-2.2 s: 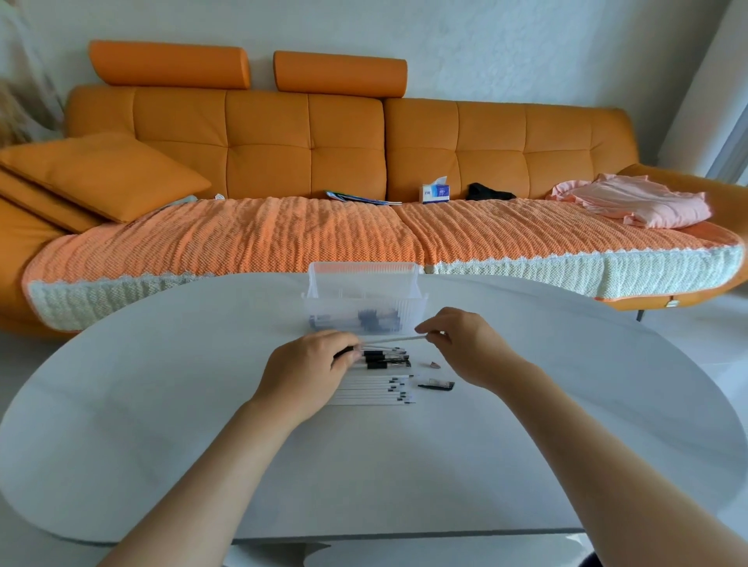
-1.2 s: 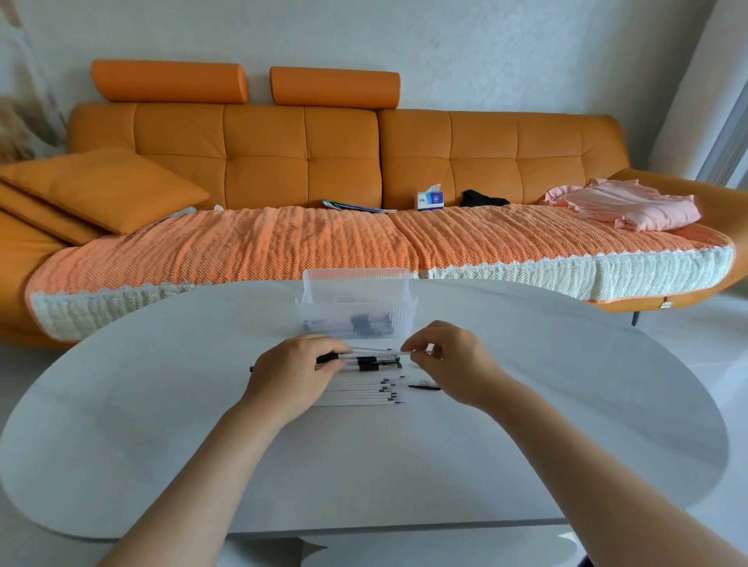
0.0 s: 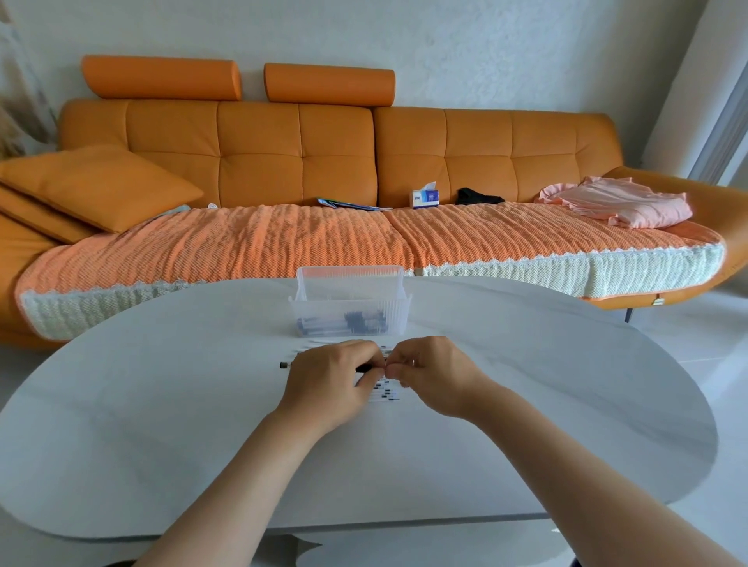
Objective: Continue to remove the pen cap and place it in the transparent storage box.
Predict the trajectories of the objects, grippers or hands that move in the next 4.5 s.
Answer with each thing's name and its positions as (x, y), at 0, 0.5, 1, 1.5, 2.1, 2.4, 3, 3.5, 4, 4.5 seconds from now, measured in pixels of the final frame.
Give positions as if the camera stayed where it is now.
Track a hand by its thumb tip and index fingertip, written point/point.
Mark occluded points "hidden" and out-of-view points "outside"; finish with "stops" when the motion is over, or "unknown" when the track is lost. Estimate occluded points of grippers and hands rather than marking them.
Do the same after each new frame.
small silver pen tip: hidden hidden hidden (418, 363) (386, 359) (379, 362) (385, 367) (389, 371) stops
right hand: (391, 367)/(393, 378) (415, 360)/(414, 362) (417, 364)/(410, 363) (422, 359)/(415, 359) (391, 360)/(389, 356) (386, 365)/(382, 361) (380, 361)/(386, 378) (385, 375)/(386, 369) (388, 371)/(391, 370) (392, 369)/(393, 370)

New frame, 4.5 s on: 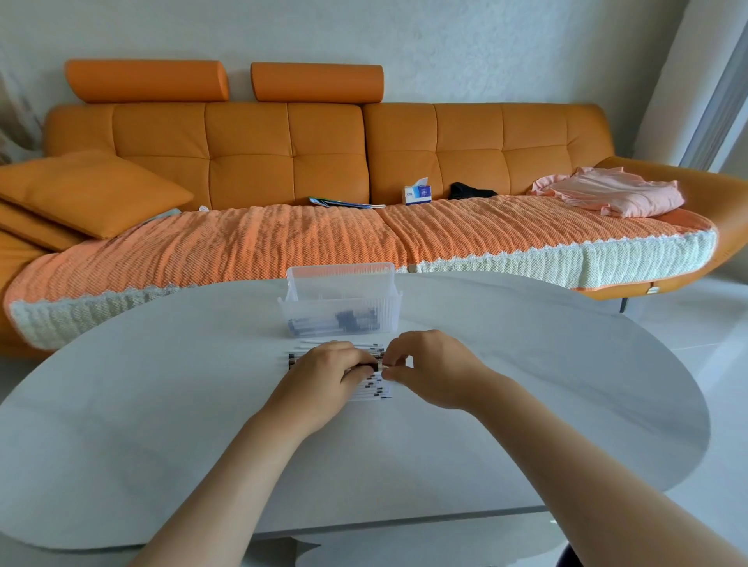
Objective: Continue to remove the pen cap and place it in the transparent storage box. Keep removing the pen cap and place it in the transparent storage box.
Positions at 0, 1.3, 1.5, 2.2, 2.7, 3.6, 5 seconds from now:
clear pen with black grip: (363, 366) (361, 367) (362, 368) (363, 355) (349, 326) (341, 303) hidden
clear pen cap with black clip: hidden (402, 369) (395, 369) (375, 355) (374, 328) hidden hidden
left hand: (369, 366)/(379, 364) (366, 367)/(373, 363) (371, 370)/(377, 365) (359, 354)/(368, 346) (337, 326)/(338, 305) (325, 328)/(315, 286) (362, 391)/(358, 397)
right hand: (383, 368)/(384, 368) (399, 366)/(393, 361) (390, 368)/(384, 362) (381, 350)/(383, 366) (385, 324)/(370, 321) (356, 304)/(338, 300) (406, 368)/(397, 366)

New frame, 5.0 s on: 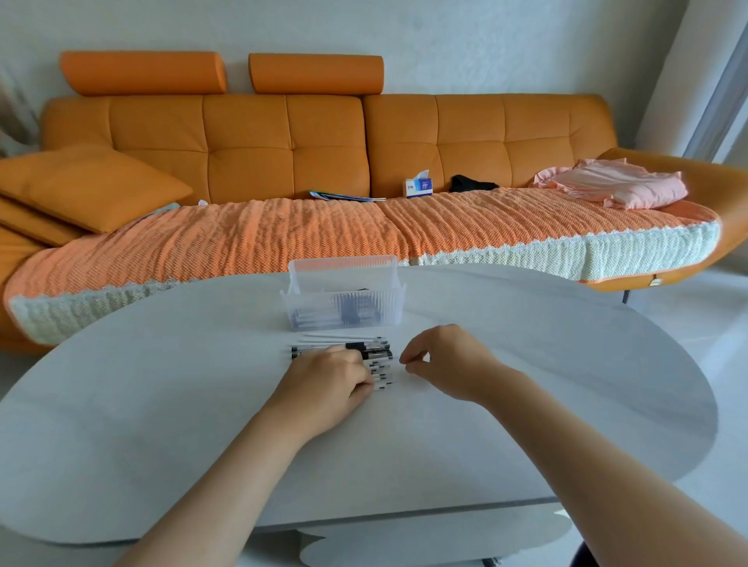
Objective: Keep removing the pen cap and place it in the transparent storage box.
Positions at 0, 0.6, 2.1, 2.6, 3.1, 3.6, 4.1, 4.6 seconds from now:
clear pen with black grip: (348, 346) (348, 346) (348, 346) (348, 346) (352, 343) (366, 360) (362, 359) (352, 353)
clear pen cap with black clip: hidden hidden hidden hidden (373, 341) (375, 360) (372, 358) hidden
left hand: (366, 384)/(362, 390) (365, 364)/(363, 365) (360, 389)/(358, 389) (360, 381)/(361, 366) (346, 360)/(346, 331) (367, 365)/(366, 356) (368, 363)/(367, 360) (353, 355)/(356, 347)
right hand: (411, 361)/(401, 359) (394, 361)/(389, 358) (388, 339)/(382, 337) (380, 346)/(378, 345) (384, 340)/(380, 340) (380, 354)/(380, 366) (376, 354)/(382, 366) (408, 355)/(398, 361)

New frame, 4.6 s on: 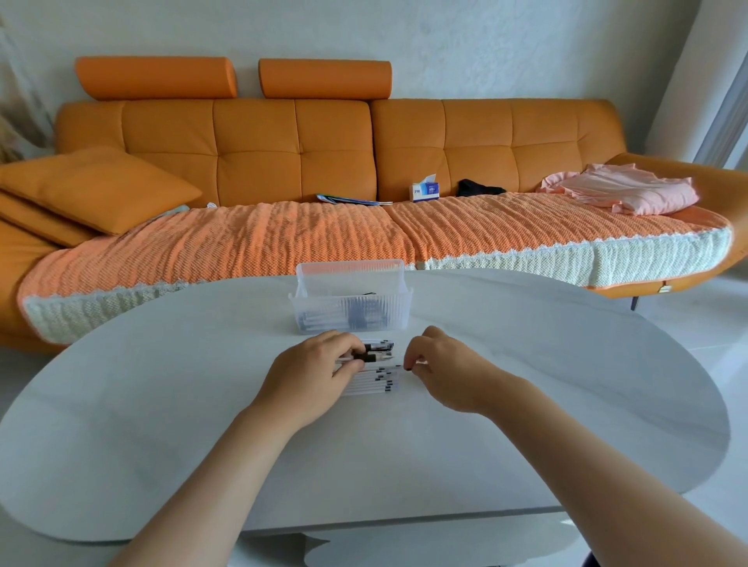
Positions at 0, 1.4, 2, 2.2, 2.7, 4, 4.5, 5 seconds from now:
clear pen with black grip: (359, 357) (376, 372) (372, 372) (361, 374) (335, 363) (345, 377) (343, 375) (341, 372)
left hand: (360, 358)/(364, 351) (373, 366)/(372, 367) (366, 363)/(359, 376) (372, 372)/(365, 364) (346, 366)/(339, 364) (358, 393)/(359, 369) (360, 382)/(362, 364) (354, 381)/(357, 363)
right hand: (415, 360)/(405, 365) (386, 379)/(388, 366) (372, 378)/(373, 355) (381, 368)/(379, 370) (392, 362)/(391, 369) (422, 353)/(415, 353) (398, 326)/(388, 327) (386, 332)/(382, 335)

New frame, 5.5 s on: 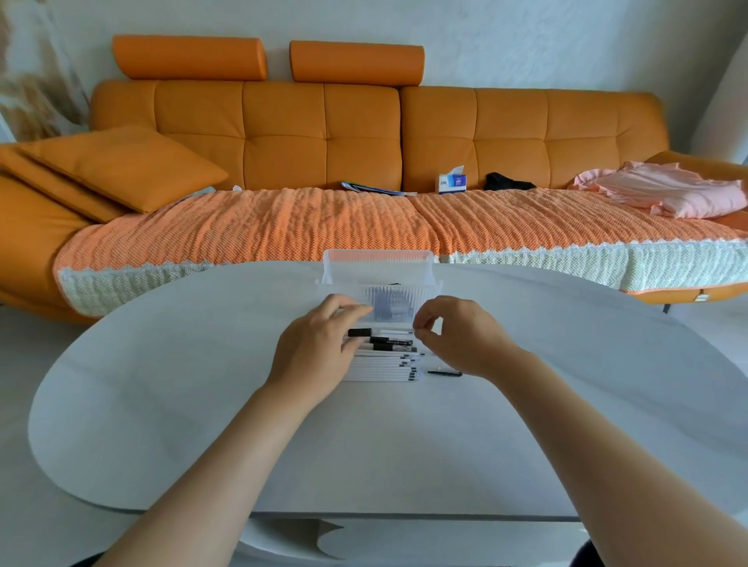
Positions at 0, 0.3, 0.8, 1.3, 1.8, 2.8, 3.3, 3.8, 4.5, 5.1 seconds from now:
clear pen with black grip: (356, 332) (369, 348) (348, 331) (346, 334) (364, 351) (385, 356) (395, 346) (405, 337) (399, 347) (385, 343)
white ink refill: (392, 331) (402, 341) (410, 331) (407, 337) (407, 346) (407, 354) hidden hidden hidden hidden
left hand: (358, 338)/(367, 310) (367, 346)/(379, 339) (361, 328)/(365, 324) (360, 334)/(365, 328) (381, 350)/(392, 337) (406, 354)/(404, 351) (425, 346)/(421, 352) (414, 337)/(416, 342) (412, 347)/(417, 344) (400, 342)/(403, 340)
right hand: (421, 326)/(415, 329) (424, 342)/(411, 340) (448, 331)/(433, 335) (447, 333)/(430, 340) (428, 345)/(419, 341) (418, 354)/(413, 358) (438, 350)/(436, 365) (463, 344)/(457, 361) (456, 339)/(449, 347) (421, 348)/(419, 340)

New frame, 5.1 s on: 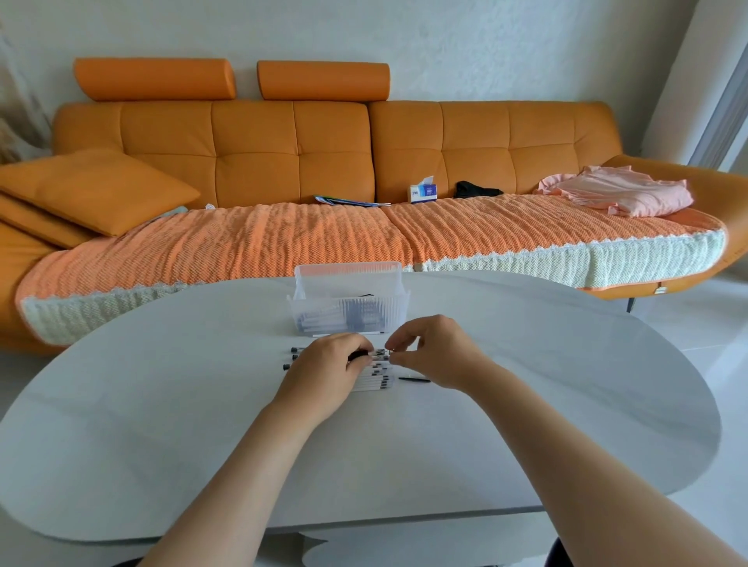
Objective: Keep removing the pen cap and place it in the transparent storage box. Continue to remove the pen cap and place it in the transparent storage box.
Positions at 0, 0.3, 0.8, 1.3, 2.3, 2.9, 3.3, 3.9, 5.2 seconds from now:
clear pen with black grip: (355, 354) (354, 354) (358, 359) (363, 361) (368, 355) (364, 359) (368, 359) (376, 362) (353, 281)
clear pen cap with black clip: (414, 379) (414, 379) (414, 379) (414, 379) (414, 379) (409, 381) (408, 358) (401, 359) (380, 279)
left hand: (370, 352)/(373, 350) (367, 354)/(373, 353) (369, 362)/(367, 361) (375, 364)/(376, 360) (378, 360)/(380, 355) (365, 361)/(376, 351) (370, 360)/(381, 351) (372, 359)/(379, 371) (324, 322)/(317, 284)
right hand: (390, 356)/(388, 349) (385, 357)/(381, 353) (378, 353)/(377, 359) (377, 367)/(382, 364) (391, 352)/(389, 362) (410, 374)/(409, 368) (404, 359)/(404, 354) (393, 359)/(392, 363) (387, 272)/(373, 272)

